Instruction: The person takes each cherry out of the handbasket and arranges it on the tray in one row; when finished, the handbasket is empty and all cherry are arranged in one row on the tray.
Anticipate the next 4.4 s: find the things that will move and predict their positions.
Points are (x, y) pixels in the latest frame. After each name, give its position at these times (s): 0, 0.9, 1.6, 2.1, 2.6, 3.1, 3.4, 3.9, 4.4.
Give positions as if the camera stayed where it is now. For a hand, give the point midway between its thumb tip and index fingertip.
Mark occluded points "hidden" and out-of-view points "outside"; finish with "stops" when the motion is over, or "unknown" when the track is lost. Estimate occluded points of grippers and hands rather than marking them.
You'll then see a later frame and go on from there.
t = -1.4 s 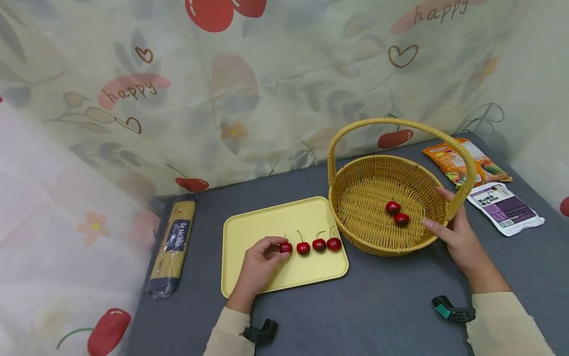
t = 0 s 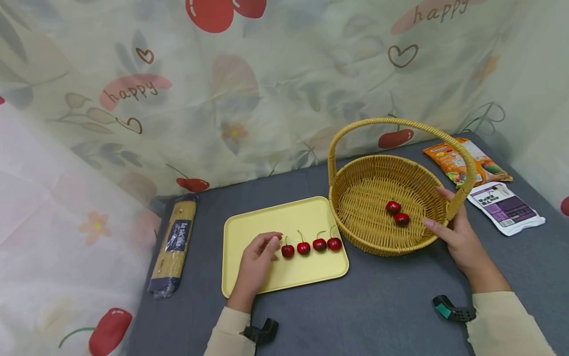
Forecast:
left hand: (281, 235) (275, 217) (313, 191) (354, 178) (380, 169) (389, 177) (393, 201) (387, 211) (388, 213)

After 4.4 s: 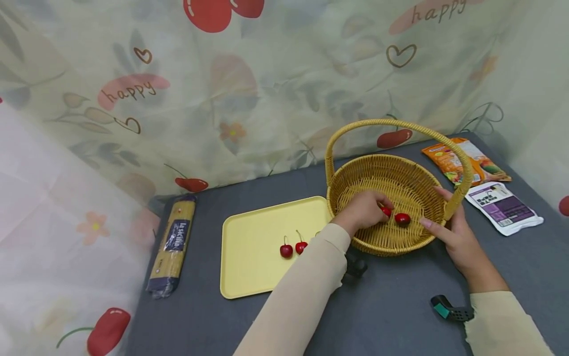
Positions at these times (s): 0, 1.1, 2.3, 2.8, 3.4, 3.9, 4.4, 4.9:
red cherry: (386, 212) (379, 185) (309, 218) (273, 231) (267, 248) (270, 251) stops
left hand: (387, 213) (383, 183) (313, 216) (279, 227) (272, 244) stops

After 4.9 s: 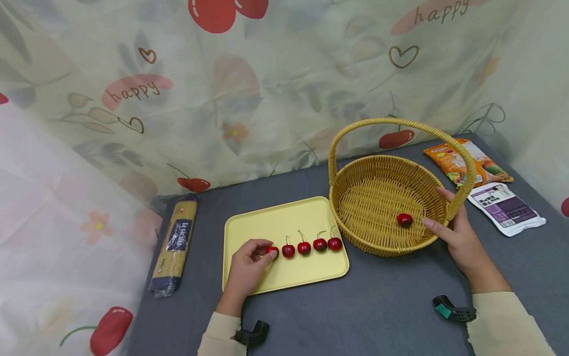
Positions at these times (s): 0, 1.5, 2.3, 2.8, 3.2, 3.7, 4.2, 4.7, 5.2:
red cherry: (405, 220) (405, 220) (405, 220) (405, 220) (405, 220) (405, 220) (401, 221) (398, 200) (395, 193)
left hand: (275, 246) (266, 219) (323, 201) (361, 183) (386, 173) (406, 192) (402, 224) (400, 199) (397, 191)

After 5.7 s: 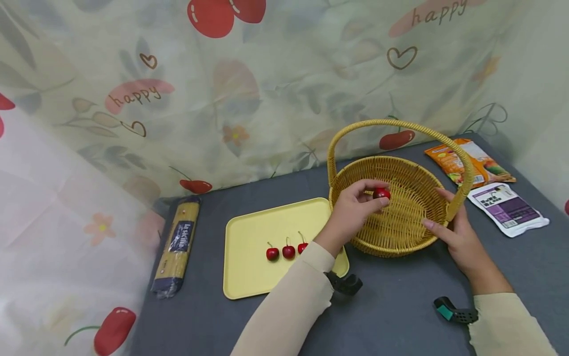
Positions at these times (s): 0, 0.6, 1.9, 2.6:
red cherry: (381, 195) (349, 210) (257, 245) (257, 256)
left hand: (384, 192) (353, 207) (261, 240) (262, 250)

